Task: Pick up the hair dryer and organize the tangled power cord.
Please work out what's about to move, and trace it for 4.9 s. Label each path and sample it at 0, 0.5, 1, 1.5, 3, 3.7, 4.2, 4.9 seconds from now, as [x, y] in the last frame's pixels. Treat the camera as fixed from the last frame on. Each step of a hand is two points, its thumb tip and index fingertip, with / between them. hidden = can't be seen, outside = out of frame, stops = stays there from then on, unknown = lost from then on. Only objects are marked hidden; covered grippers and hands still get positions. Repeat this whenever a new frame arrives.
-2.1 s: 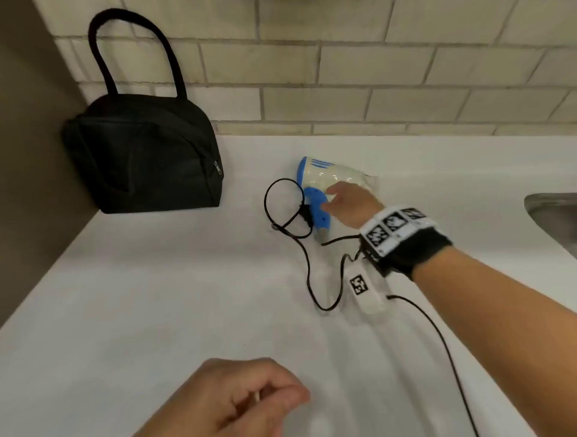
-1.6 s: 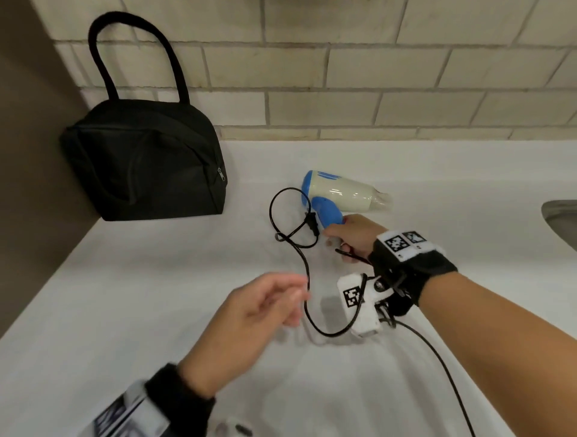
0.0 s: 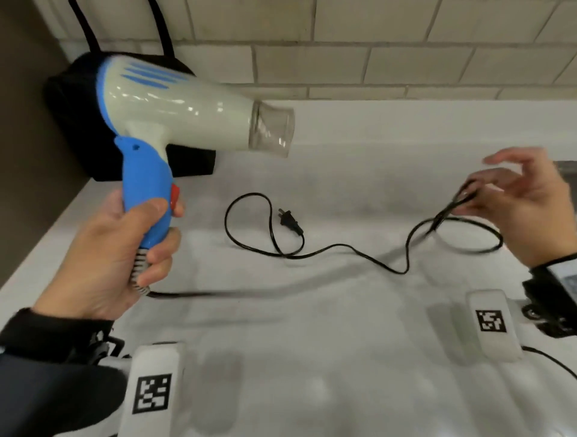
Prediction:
white and blue hair dryer: [171, 122] [170, 198] [175, 211] [189, 214] [182, 230] stops
black power cord with plug: [356, 250] [308, 349] [308, 317] [361, 224] [332, 262] [373, 207] [293, 197] [229, 236]
left hand: [160, 198]/[169, 199] [162, 244]/[171, 242] [171, 252]/[177, 250] [183, 252]/[188, 252] [187, 211]/[203, 222] [218, 250]/[237, 255] [244, 260]/[263, 251] [228, 254]/[254, 261]
right hand: [463, 192]/[492, 166] [363, 345]/[324, 290] [389, 360]/[359, 307] [498, 176]/[477, 177] [506, 352]/[491, 336] [411, 255]/[434, 262] [315, 235]/[308, 176] [240, 264]/[249, 273]

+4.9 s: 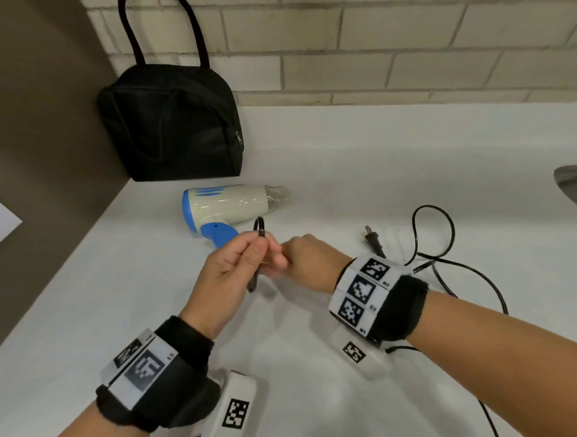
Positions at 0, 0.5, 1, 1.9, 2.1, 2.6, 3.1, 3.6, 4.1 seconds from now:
black power cord with plug: [260, 230] [288, 245] [294, 270] [290, 246] [257, 232] [272, 224] [304, 282] [308, 305] [293, 271]
left hand: [265, 243]/[287, 250] [296, 249]/[319, 237] [286, 252]/[302, 278] [265, 247]/[258, 278] [217, 231]/[217, 267] [262, 223]/[273, 252] [301, 256]/[293, 294] [289, 258]/[263, 301] [254, 234]/[246, 274]
right hand: [268, 258]/[276, 267] [277, 309]/[281, 308] [285, 261]/[283, 244] [305, 236]/[305, 241] [348, 230]/[341, 241] [267, 296]/[277, 296] [294, 282]/[301, 262] [276, 260]/[291, 270] [291, 267]/[288, 297]

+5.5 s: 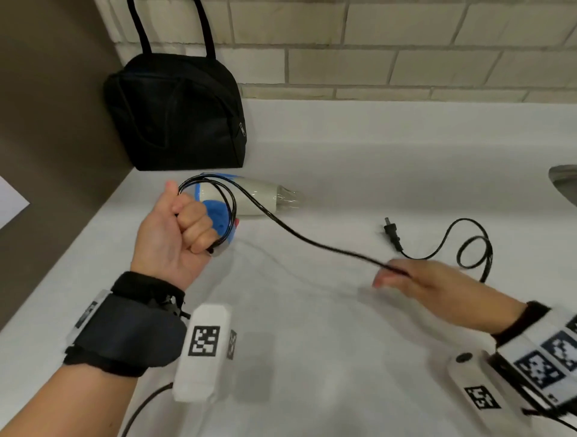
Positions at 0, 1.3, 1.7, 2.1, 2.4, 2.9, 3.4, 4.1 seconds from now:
black power cord with plug: [231, 203] [304, 256] [290, 260] [290, 266] [296, 277] [299, 291] [299, 295] [293, 236]
left hand: [170, 179]/[175, 215] [300, 228]/[297, 279] [285, 245]/[270, 251] [286, 245]/[281, 241] [290, 236]/[279, 263] [286, 237]/[257, 273] [277, 236]/[253, 275] [269, 198]/[267, 243]
right hand: [371, 281]/[374, 296] [301, 236]/[301, 223] [278, 234]/[262, 213] [285, 246]/[270, 227] [295, 245]/[274, 234] [283, 235]/[292, 255] [280, 241]/[300, 266] [285, 284]/[293, 285]

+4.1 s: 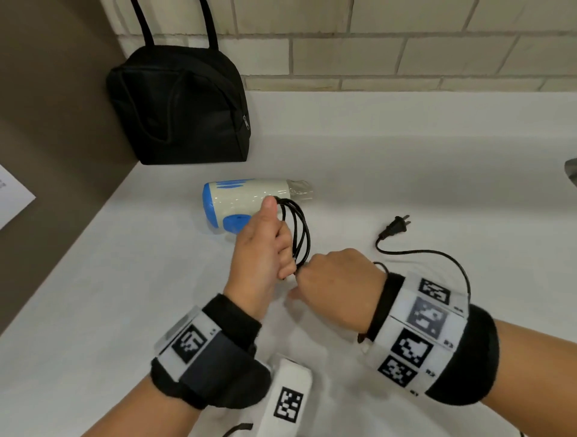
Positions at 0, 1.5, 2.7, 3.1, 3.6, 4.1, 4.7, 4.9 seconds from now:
black power cord with plug: [299, 232] [312, 271] [213, 213] [257, 224] [287, 221] [315, 235] [302, 273] [295, 265]
left hand: [275, 193]/[273, 239] [305, 226]/[305, 275] [160, 188]/[161, 230] [217, 188]/[209, 233] [267, 181]/[262, 230] [307, 227]/[299, 275] [301, 244]/[262, 275] [281, 235]/[242, 261]
right hand: [291, 280]/[299, 281] [295, 232]/[294, 252] [389, 262]/[376, 283] [339, 283]/[329, 222] [268, 289]/[283, 280] [280, 287]/[279, 292] [295, 238]/[281, 229] [305, 229]/[297, 244]

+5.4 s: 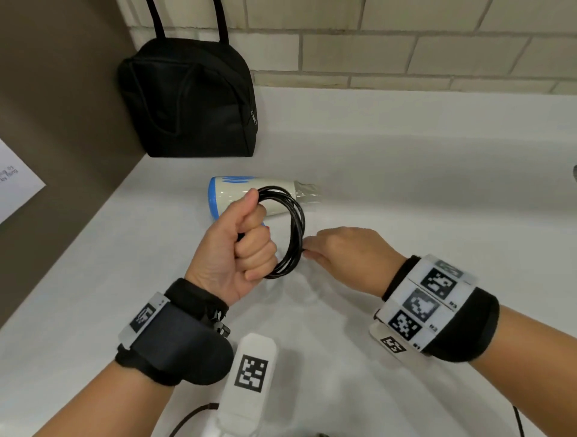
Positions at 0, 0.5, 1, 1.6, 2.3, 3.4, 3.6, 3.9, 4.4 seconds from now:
black power cord with plug: [290, 232] [308, 252] [318, 261] [324, 266] [305, 262] [310, 262] [304, 262] [302, 261] [300, 238]
left hand: [262, 181]/[236, 234] [281, 208]/[266, 253] [297, 223]/[277, 263] [306, 231]/[289, 269] [289, 226]/[281, 257] [294, 223]/[299, 257] [285, 224]/[295, 244] [280, 225]/[289, 245] [279, 218]/[294, 241]
right hand: [302, 245]/[297, 243] [316, 190]/[312, 194] [308, 189]/[305, 193] [305, 205]/[305, 212] [314, 225]/[313, 229] [295, 260]/[294, 257] [305, 254]/[307, 257] [315, 302]/[308, 267] [311, 308]/[288, 293]

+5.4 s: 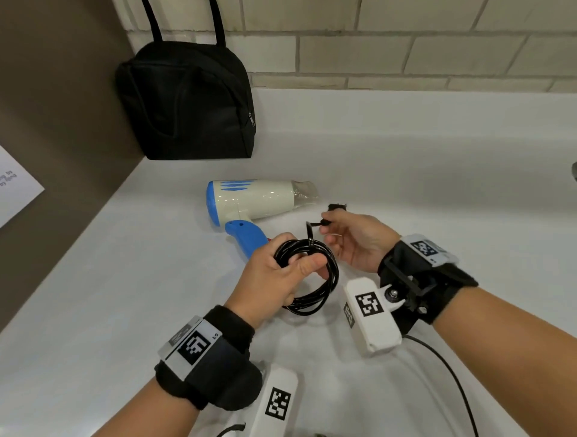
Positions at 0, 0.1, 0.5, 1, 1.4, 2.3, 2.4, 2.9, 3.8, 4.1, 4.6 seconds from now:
black power cord with plug: [309, 275] [311, 276] [304, 268] [303, 261] [300, 271] [305, 264] [305, 262] [311, 268] [314, 271] [309, 260] [304, 265]
left hand: [323, 257]/[302, 264] [325, 258]/[303, 265] [316, 247]/[301, 254] [309, 230]/[299, 245] [311, 237]/[295, 252] [305, 233]/[301, 259] [304, 231]/[300, 255] [306, 231]/[291, 273] [318, 245]/[327, 236] [300, 227]/[308, 221] [308, 238]/[308, 225]
right hand: [319, 216]/[324, 220] [315, 221]/[321, 217] [291, 247]/[285, 240] [313, 228]/[295, 245] [297, 286]/[304, 264] [297, 267]/[294, 233] [297, 257]/[292, 229] [329, 213]/[335, 193] [308, 208]/[306, 215] [325, 209]/[296, 242] [306, 245]/[290, 254]

